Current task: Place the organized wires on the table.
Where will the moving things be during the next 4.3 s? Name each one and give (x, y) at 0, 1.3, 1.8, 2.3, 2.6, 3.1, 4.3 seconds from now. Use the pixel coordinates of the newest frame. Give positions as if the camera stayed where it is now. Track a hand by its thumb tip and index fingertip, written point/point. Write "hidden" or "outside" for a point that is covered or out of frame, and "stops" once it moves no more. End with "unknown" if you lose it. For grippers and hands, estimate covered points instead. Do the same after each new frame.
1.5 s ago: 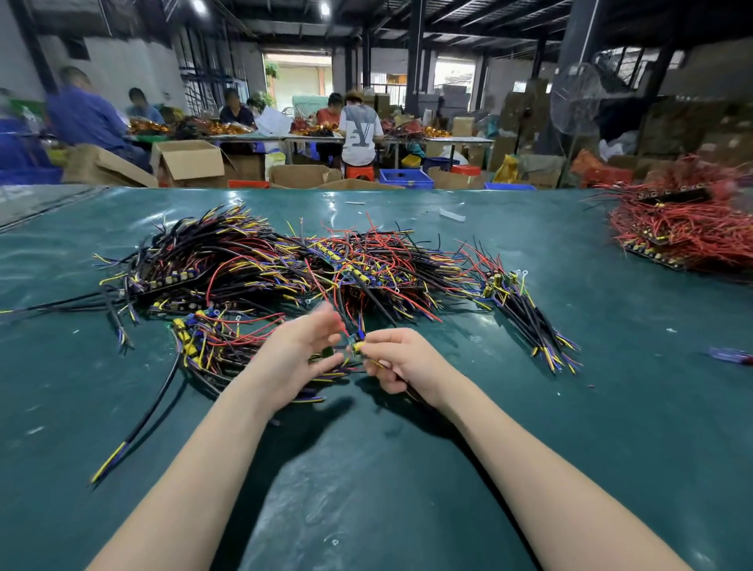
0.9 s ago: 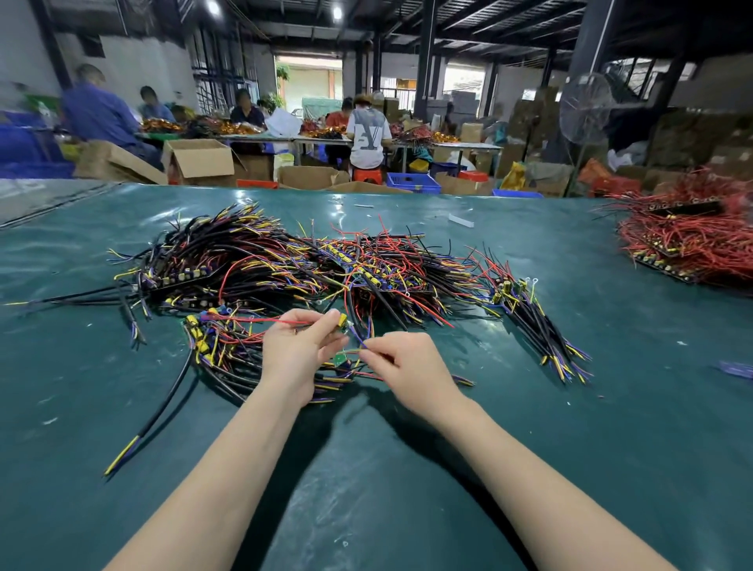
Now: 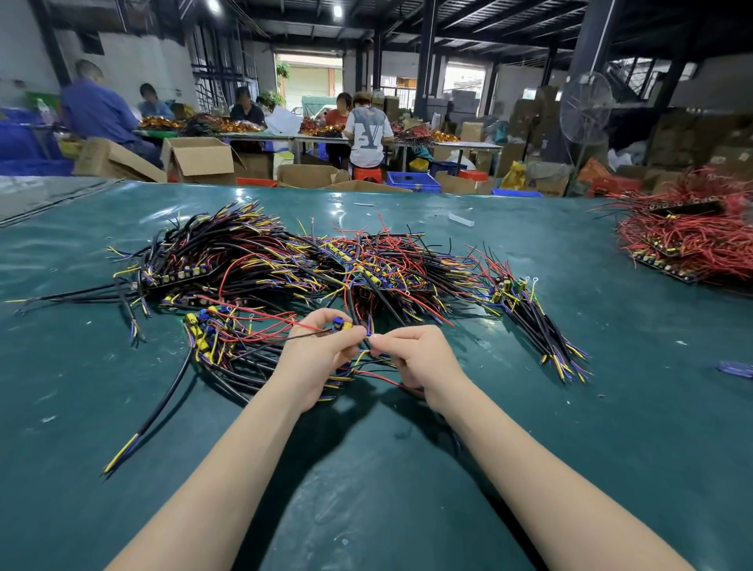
black cable with red lead and yellow-blue circuit board: (356, 334) (356, 331) (355, 335) (361, 340) (370, 336) (356, 338) (266, 335)
left hand: (362, 332)/(351, 323) (354, 338)/(352, 310) (355, 344)/(350, 316) (360, 346)/(365, 328) (375, 335)/(372, 318) (352, 319)/(349, 319) (247, 304)/(243, 303)
right hand: (369, 336)/(374, 353) (367, 346)/(367, 341) (367, 354)/(365, 349) (366, 357)/(365, 357) (376, 343)/(380, 345) (362, 350)/(367, 359) (350, 354)/(366, 378)

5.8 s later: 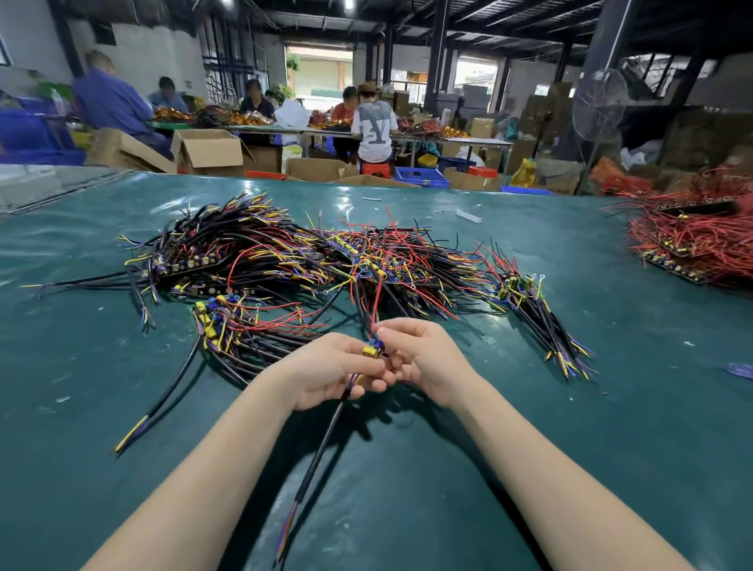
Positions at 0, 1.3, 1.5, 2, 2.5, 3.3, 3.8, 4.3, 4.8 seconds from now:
black cable with red lead and yellow-blue circuit board: (368, 354) (382, 345) (380, 341) (373, 358) (381, 357) (378, 357) (386, 376) (328, 325) (304, 320)
left hand: (388, 368)/(394, 369) (390, 354)/(381, 360) (395, 343)/(391, 354) (393, 339)/(400, 352) (398, 339)/(408, 354) (388, 342)/(399, 351) (398, 369)/(404, 385) (323, 295)/(333, 303) (275, 293)/(290, 297)
right hand: (372, 333)/(370, 333) (395, 324)/(391, 330) (389, 322)/(386, 323) (379, 323)/(380, 325) (404, 311)/(407, 304) (434, 295)/(435, 303) (433, 303)/(434, 319) (338, 349)/(353, 368) (354, 341)/(350, 364)

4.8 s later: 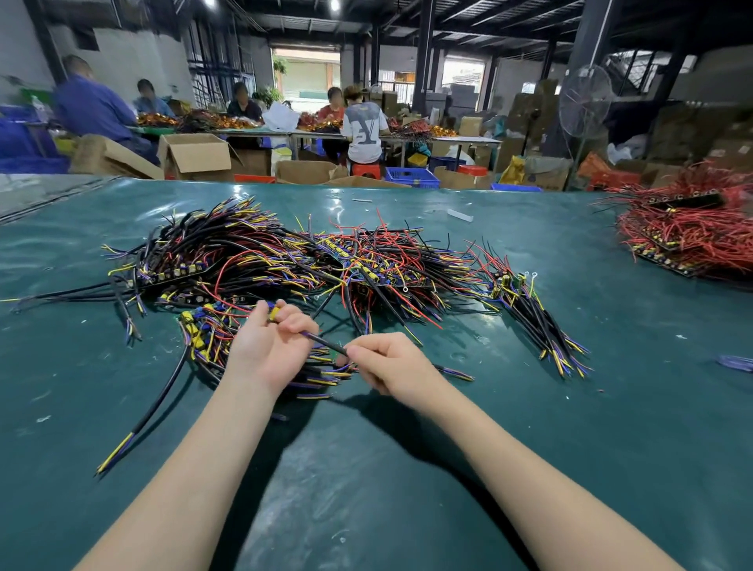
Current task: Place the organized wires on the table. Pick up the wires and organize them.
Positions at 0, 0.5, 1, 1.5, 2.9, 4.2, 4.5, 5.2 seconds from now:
black cable with red lead and yellow-blue circuit board: (294, 327) (260, 322) (302, 323) (375, 229) hidden hidden hidden hidden
black cable with red lead, circuit board and ring terminal: (445, 371) (445, 371) (445, 371) (445, 371) (362, 357) (341, 341) (344, 341) (359, 333)
left hand: (263, 300)/(279, 304) (202, 293)/(223, 293) (262, 282)/(272, 295) (318, 288)/(324, 285) (357, 353)/(356, 330) (334, 319)/(345, 305) (347, 312)/(340, 303) (360, 337)/(367, 331)
right hand: (345, 347)/(343, 371) (357, 372)/(350, 379) (377, 320)/(378, 334) (424, 288)/(422, 291) (391, 355)/(393, 351) (355, 361)/(358, 360) (344, 357)/(358, 373) (380, 321)/(381, 331)

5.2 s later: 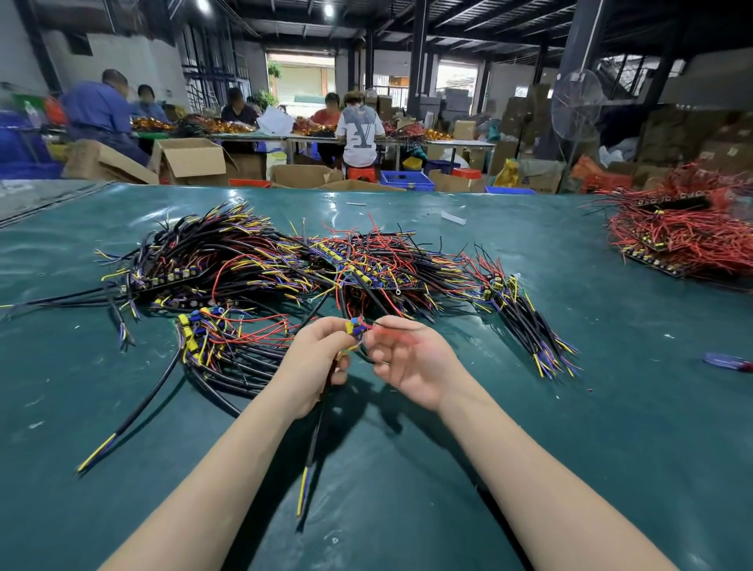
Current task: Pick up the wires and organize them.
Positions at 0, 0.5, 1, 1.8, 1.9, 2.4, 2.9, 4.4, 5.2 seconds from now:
black cable with red lead, circuit board and ring terminal: (349, 336) (353, 345) (359, 353) (357, 357) (355, 356) (362, 360) (359, 367) (367, 360) (377, 367)
left hand: (352, 340)/(359, 334) (358, 353)/(350, 353) (362, 334)/(371, 342) (364, 335)/(360, 344) (363, 333)/(359, 343) (368, 344)/(364, 353) (359, 354)/(373, 359) (370, 340)/(384, 352) (376, 345)/(395, 357)
right hand: (371, 324)/(372, 333) (358, 333)/(360, 329) (360, 329)/(368, 334) (364, 326)/(360, 345) (363, 326)/(359, 345) (371, 330)/(373, 332) (371, 332)/(370, 335) (388, 315)/(390, 327) (388, 328)/(386, 327)

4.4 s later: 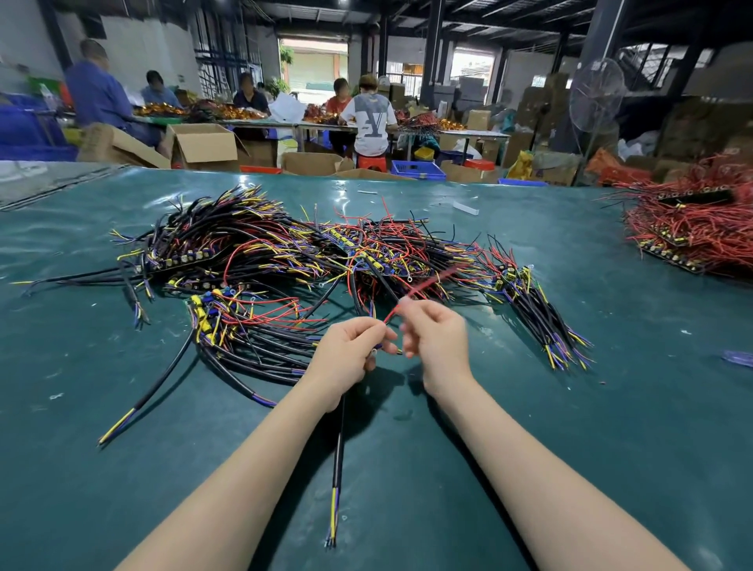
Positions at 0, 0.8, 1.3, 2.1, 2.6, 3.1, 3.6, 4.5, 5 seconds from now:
black cable with red lead, circuit board and ring terminal: (376, 346) (386, 353) (373, 350) (392, 365) (398, 378) (394, 379) (379, 354) (396, 368) (401, 378)
left hand: (381, 327)/(394, 339) (386, 332)/(405, 344) (376, 333)/(392, 337) (410, 344)/(417, 354) (416, 357)/(424, 364) (410, 359)/(424, 367) (392, 327)/(404, 334) (415, 344)/(423, 353) (421, 355)/(428, 365)
right hand: (399, 302)/(400, 314) (398, 316)/(397, 314) (407, 306)/(401, 314) (432, 293)/(429, 299) (459, 290)/(462, 291) (452, 297)/(456, 302) (424, 281)/(421, 303) (440, 297)/(447, 300) (474, 290)/(469, 297)

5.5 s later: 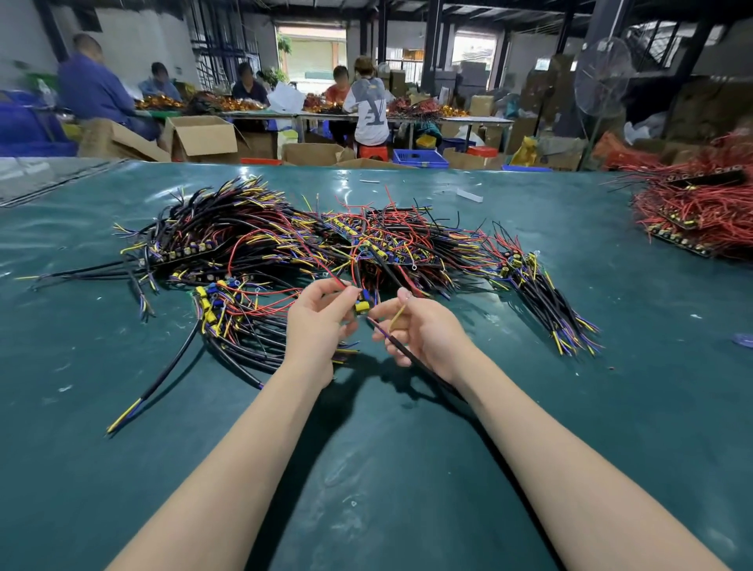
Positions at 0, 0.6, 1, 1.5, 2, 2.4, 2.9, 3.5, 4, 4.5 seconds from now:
black cable with red lead, circuit board and ring terminal: (365, 311) (348, 296) (362, 304) (361, 307) (357, 300) (355, 302) (347, 309) (313, 306) (296, 300) (299, 305)
left hand: (355, 285)/(348, 286) (325, 278)/(322, 283) (350, 284)/(337, 279) (365, 315)/(374, 290) (342, 277)/(341, 285) (351, 286)/(354, 290) (347, 295)/(334, 294) (313, 290)/(291, 284) (291, 283)/(265, 277) (294, 286)/(265, 280)
right hand: (391, 289)/(370, 317) (376, 300)/(371, 329) (370, 314)/(369, 329) (374, 323)/(379, 333) (378, 301)/(380, 315) (379, 295)/(391, 319) (363, 311)/(362, 332) (349, 338)/(348, 357) (386, 336)/(411, 358) (405, 366)/(425, 376)

